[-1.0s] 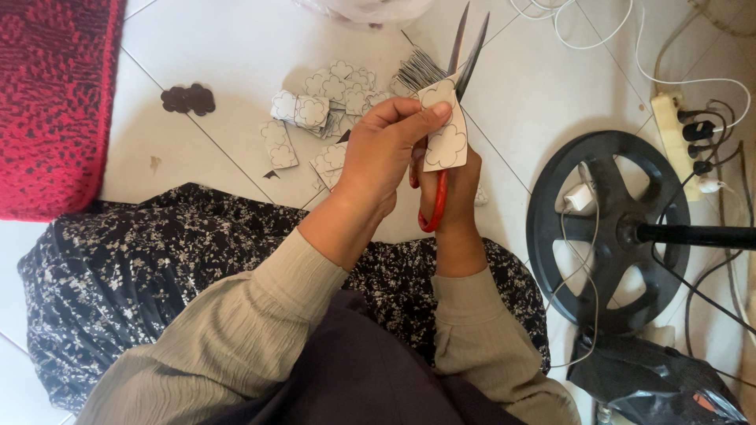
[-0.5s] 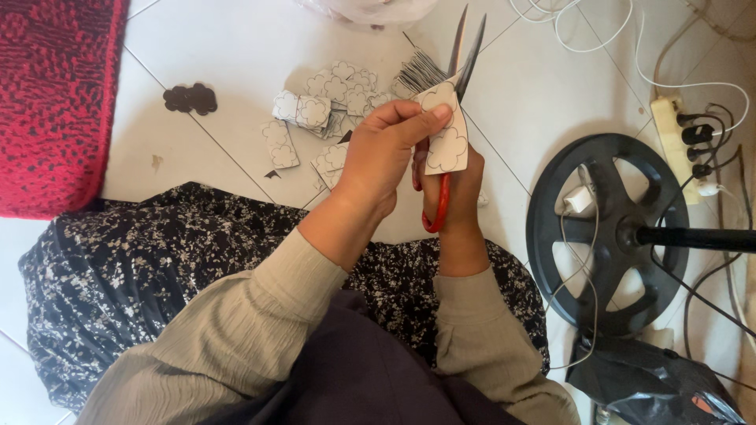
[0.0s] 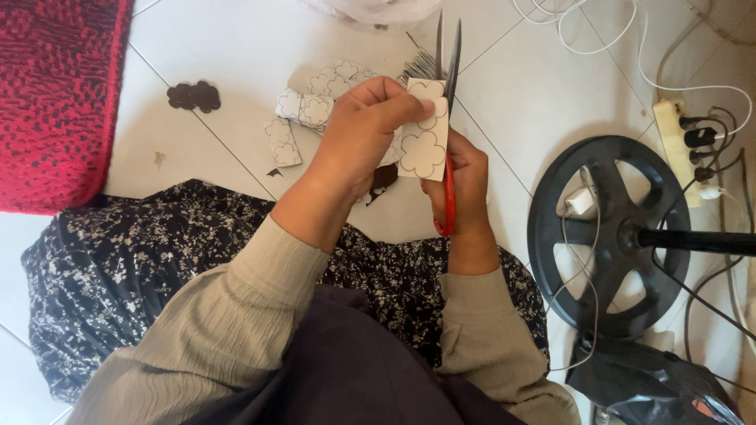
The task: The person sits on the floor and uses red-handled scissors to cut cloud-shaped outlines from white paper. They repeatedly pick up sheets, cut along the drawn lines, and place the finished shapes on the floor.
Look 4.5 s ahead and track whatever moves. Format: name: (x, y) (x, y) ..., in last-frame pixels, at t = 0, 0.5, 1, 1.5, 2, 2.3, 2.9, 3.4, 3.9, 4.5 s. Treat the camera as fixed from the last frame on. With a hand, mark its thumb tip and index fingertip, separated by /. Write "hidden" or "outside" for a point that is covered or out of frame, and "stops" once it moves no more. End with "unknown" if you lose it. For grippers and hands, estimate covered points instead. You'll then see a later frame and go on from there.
red-handled scissors: (448, 137) (440, 139) (439, 135) (441, 135) (439, 134) (434, 133) (420, 113) (460, 83) (411, 110) (416, 112)
white paper with cloud outlines: (424, 130) (411, 129) (399, 126) (400, 123) (393, 117) (385, 112) (384, 70) (383, 31) (359, 40) (363, 44)
left hand: (423, 103)/(411, 108) (414, 101)/(401, 105) (411, 98)/(395, 100) (414, 102)/(396, 100) (409, 99)/(394, 95) (398, 98)/(387, 95) (381, 143)/(378, 130) (403, 58)/(399, 69) (385, 61)/(379, 83) (394, 67)/(394, 87)
right hand: (418, 157)/(417, 128) (422, 152)/(411, 133) (425, 169)/(418, 143) (427, 167)/(421, 132) (430, 167)/(417, 138) (428, 165)/(412, 144) (395, 124)/(400, 99) (436, 89)/(439, 66) (389, 127)/(386, 101) (394, 128)/(392, 98)

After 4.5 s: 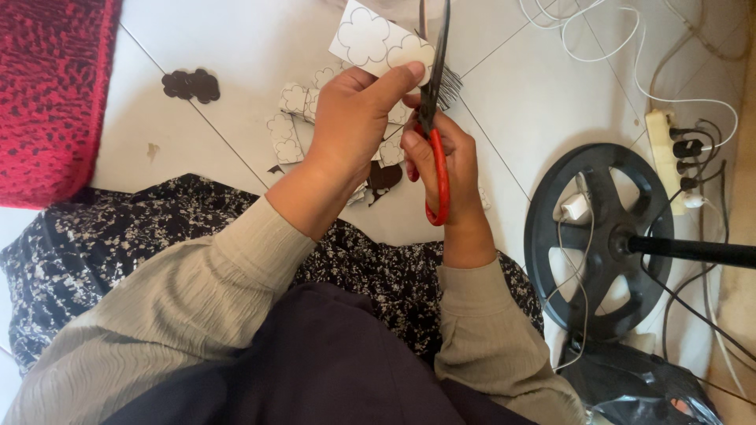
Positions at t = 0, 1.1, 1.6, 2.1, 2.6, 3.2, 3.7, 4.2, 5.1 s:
red-handled scissors: (429, 116) (428, 127) (434, 126) (435, 123) (441, 123) (445, 124) (445, 125) (452, 132) (445, 141)
white paper with cloud outlines: (380, 42) (383, 52) (389, 70) (396, 81) (414, 95) (414, 97) (412, 96) (408, 94) (400, 88)
left hand: (413, 69)/(408, 89) (407, 80)/(394, 95) (415, 88)/(412, 94) (422, 91)/(419, 94) (428, 103)/(426, 120) (424, 103)/(423, 117) (423, 102)/(423, 107) (417, 104)/(414, 106) (414, 92)/(411, 91)
right hand: (406, 132)/(403, 100) (410, 152)/(407, 120) (421, 155)/(407, 117) (422, 153)/(411, 138) (422, 139)/(413, 137) (426, 141)/(416, 128) (426, 144)/(420, 136) (435, 157)/(429, 128) (428, 165)/(422, 138)

